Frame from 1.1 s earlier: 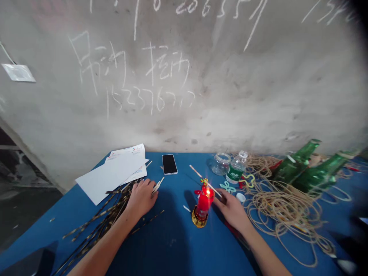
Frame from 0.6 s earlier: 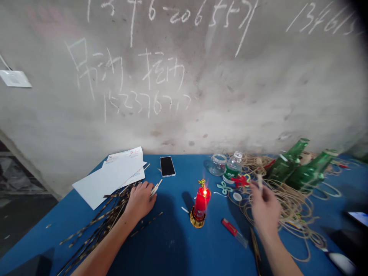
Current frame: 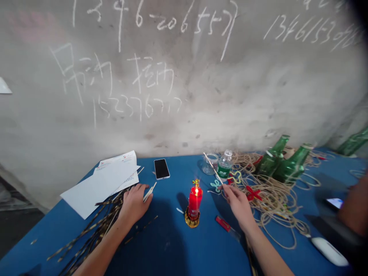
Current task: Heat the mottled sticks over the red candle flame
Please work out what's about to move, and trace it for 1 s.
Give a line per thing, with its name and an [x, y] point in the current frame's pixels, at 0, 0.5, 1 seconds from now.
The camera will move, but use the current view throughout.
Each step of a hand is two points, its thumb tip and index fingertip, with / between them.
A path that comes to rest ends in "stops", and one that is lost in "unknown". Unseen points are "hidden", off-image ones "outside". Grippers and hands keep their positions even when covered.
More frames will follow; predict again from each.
thin mottled stick: [214, 171] [207, 175] [208, 168]
right hand: [221, 185]/[220, 186] [215, 188]/[214, 190] [221, 174]/[217, 186]

